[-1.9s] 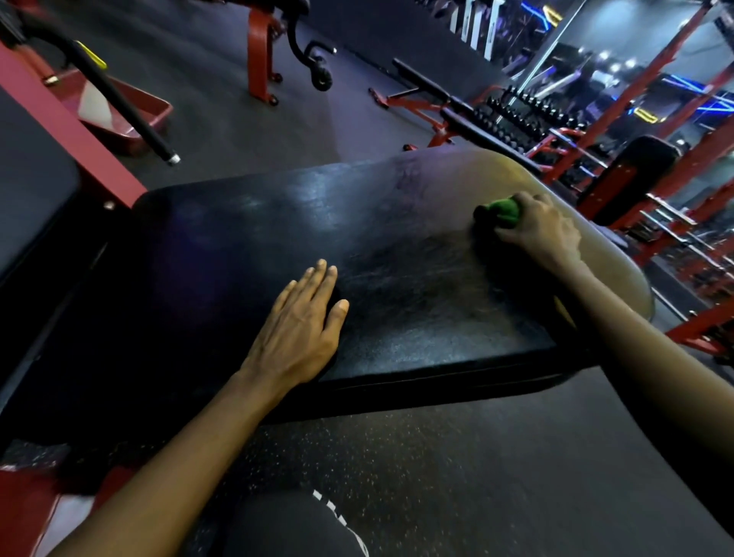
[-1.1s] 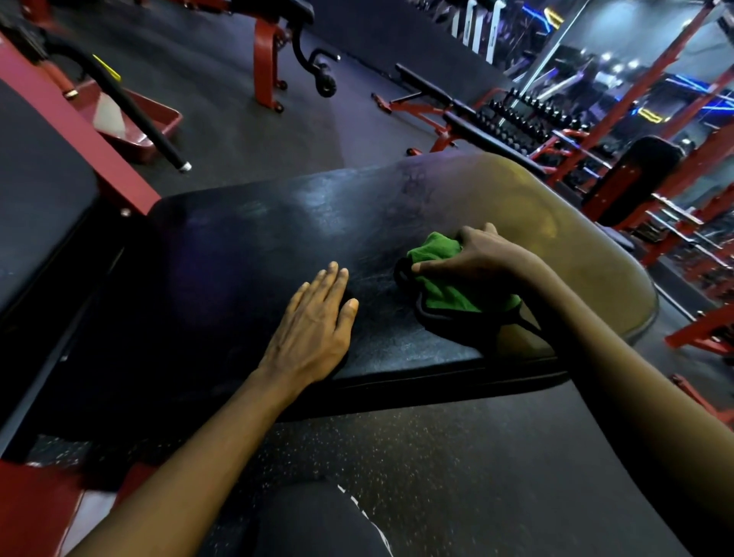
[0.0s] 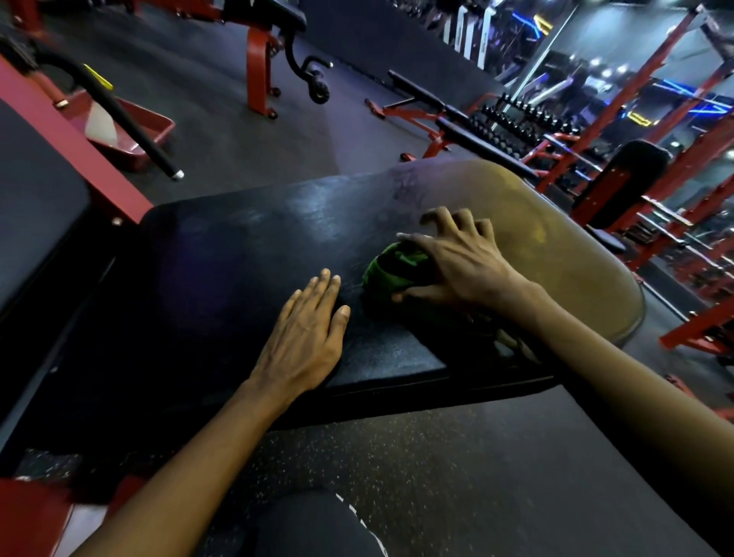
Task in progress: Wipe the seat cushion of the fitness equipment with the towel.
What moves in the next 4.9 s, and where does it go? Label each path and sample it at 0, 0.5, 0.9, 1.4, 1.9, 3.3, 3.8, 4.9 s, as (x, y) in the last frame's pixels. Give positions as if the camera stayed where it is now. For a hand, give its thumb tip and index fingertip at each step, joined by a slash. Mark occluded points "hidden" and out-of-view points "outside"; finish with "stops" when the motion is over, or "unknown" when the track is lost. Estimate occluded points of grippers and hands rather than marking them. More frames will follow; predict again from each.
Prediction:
green towel: (411, 273) (445, 222) (433, 228) (395, 251) (425, 282) (456, 242) (439, 233) (410, 191)
left hand: (343, 307)/(334, 273) (341, 306)/(332, 270) (341, 307)/(334, 270) (340, 310)/(331, 272) (348, 311)/(336, 271) (402, 311)/(388, 272) (404, 307)/(387, 269) (402, 307)/(386, 265)
right hand: (398, 295)/(399, 231) (437, 243)/(442, 221) (438, 252)/(434, 220) (408, 269)/(397, 231) (428, 306)/(415, 262) (440, 251)/(450, 234) (427, 234)/(439, 226) (408, 198)/(416, 185)

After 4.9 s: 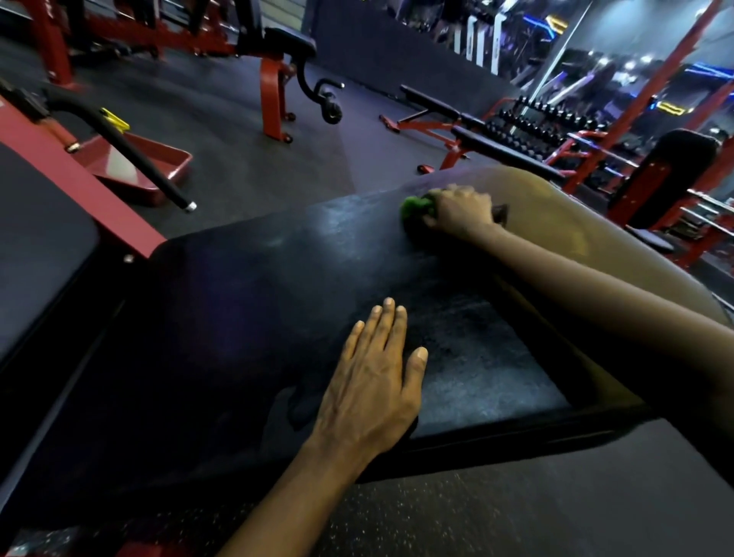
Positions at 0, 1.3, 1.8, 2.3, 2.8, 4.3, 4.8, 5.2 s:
green towel: (427, 208) (411, 210) (405, 246) (401, 265) (334, 368) (457, 238) (418, 252) (449, 283)
left hand: (421, 352)/(401, 297) (417, 348)/(398, 296) (294, 368)/(278, 326) (272, 374)/(259, 329) (270, 371)/(259, 328) (349, 377)/(333, 325) (350, 375)/(335, 326) (339, 379)/(326, 328)
right hand: (424, 216)/(433, 201) (400, 220)/(411, 210) (391, 255)/(407, 246) (395, 282)/(407, 263) (322, 403)/(322, 355) (454, 247)/(465, 231) (416, 267)/(420, 244) (432, 302)/(443, 283)

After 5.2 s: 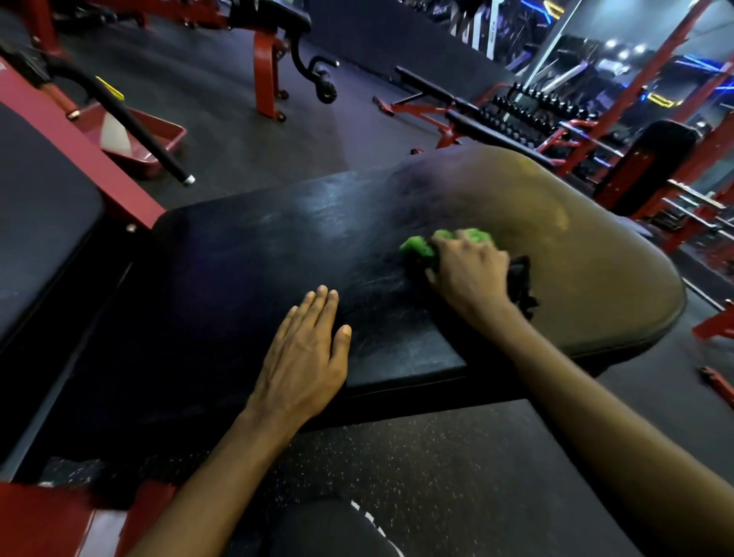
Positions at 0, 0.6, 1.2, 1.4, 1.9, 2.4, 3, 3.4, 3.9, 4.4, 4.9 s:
green towel: (442, 248) (420, 261) (300, 349) (215, 368) (258, 362) (199, 397) (361, 379) (187, 392) outside outside outside
left hand: (343, 328)/(330, 286) (282, 354)/(267, 311) (186, 374)/(177, 332) (118, 403)/(119, 356) (126, 393)/(126, 353) (155, 378)/(152, 343) (222, 367)/(221, 331) (83, 341)/(76, 308) outside outside outside
right hand: (426, 264)/(436, 249) (396, 276)/(416, 265) (294, 387)/(290, 348) (198, 409)/(208, 378) (258, 402)/(242, 361) (194, 461)/(185, 451) (352, 421)/(342, 410) (171, 439)/(172, 407) outside outside outside

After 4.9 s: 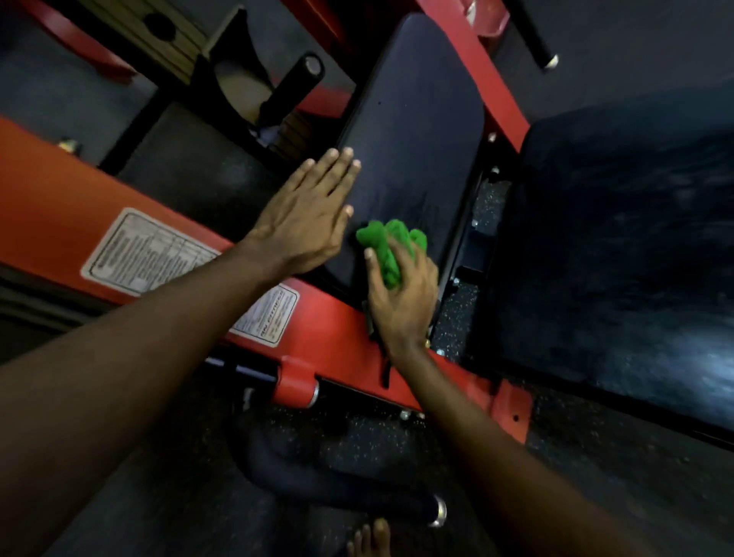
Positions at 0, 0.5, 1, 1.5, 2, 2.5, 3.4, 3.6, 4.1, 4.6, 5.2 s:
green towel: (391, 247) (404, 183) (396, 216) (393, 197) (401, 180) (329, 223) (404, 262) (419, 245) (423, 246) (458, 181) (460, 175)
left hand: (348, 210)/(350, 166) (358, 196)/(347, 157) (354, 198)/(348, 160) (346, 191)/(348, 150) (354, 144)/(366, 109) (354, 142)/(366, 109) (378, 188)/(396, 164) stops
right hand: (371, 255)/(383, 241) (384, 177)/(403, 175) (378, 204)/(396, 200) (370, 194)/(394, 183) (381, 176)/(404, 180) (304, 236)/(321, 206) (388, 253)/(407, 253) (408, 226)/(426, 232) (409, 237)/(426, 240) (445, 173)/(459, 182) (452, 165)/(467, 176)

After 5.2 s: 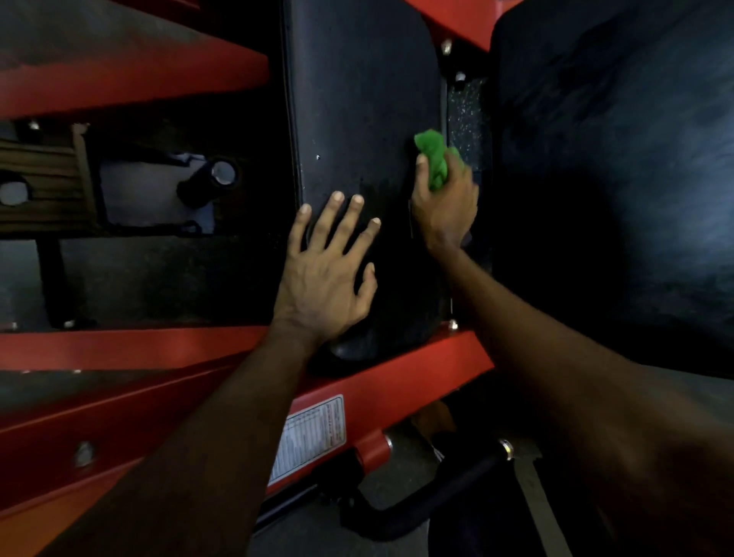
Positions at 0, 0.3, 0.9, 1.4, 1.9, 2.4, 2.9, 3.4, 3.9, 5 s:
green towel: (435, 160) (429, 180) (391, 99) (341, 140) (314, 129) (301, 101) (339, 177) (350, 308) (333, 290) (416, 108)
left hand: (369, 262)/(369, 212) (368, 263)/(368, 213) (358, 258)/(349, 202) (357, 297)/(322, 245) (360, 296)/(324, 243) (360, 297)/(324, 244) (317, 270)/(283, 221) (327, 161)/(329, 112) (335, 160)/(334, 112) (340, 195)/(302, 134)
right hand: (423, 158)/(442, 151) (413, 183)/(433, 173) (374, 113)/(391, 95) (330, 169)/(335, 132) (300, 154)/(305, 113) (290, 131)/(289, 96) (329, 208)/(328, 171) (342, 331)/(324, 294) (322, 312)/(308, 272) (394, 103)/(407, 94)

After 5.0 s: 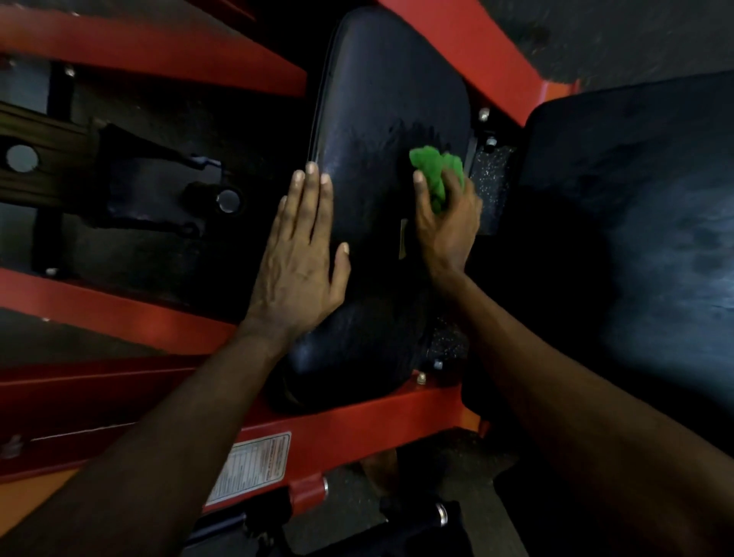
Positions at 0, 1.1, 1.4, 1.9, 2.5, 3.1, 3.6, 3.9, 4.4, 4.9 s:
green towel: (436, 173) (338, 83) (371, 45) (413, 45) (430, 136) (451, 78) (458, 72) (442, 51) (457, 133) (471, 88)
left hand: (339, 242)/(316, 178) (341, 242)/(318, 179) (340, 240)/(317, 178) (342, 238)/(318, 175) (360, 193)/(347, 119) (394, 82)/(400, 22) (395, 85)/(401, 22) (395, 86)/(403, 23) (411, 102)/(415, 39) (404, 102)/(416, 41)
right hand: (415, 165)/(431, 156) (323, 114)/(325, 82) (351, 61)/(370, 40) (390, 43)/(415, 34) (410, 144)/(427, 128) (437, 80)/(454, 71) (446, 73)/(461, 66) (429, 49)/(442, 43) (440, 127)/(458, 120) (463, 79)/(477, 86)

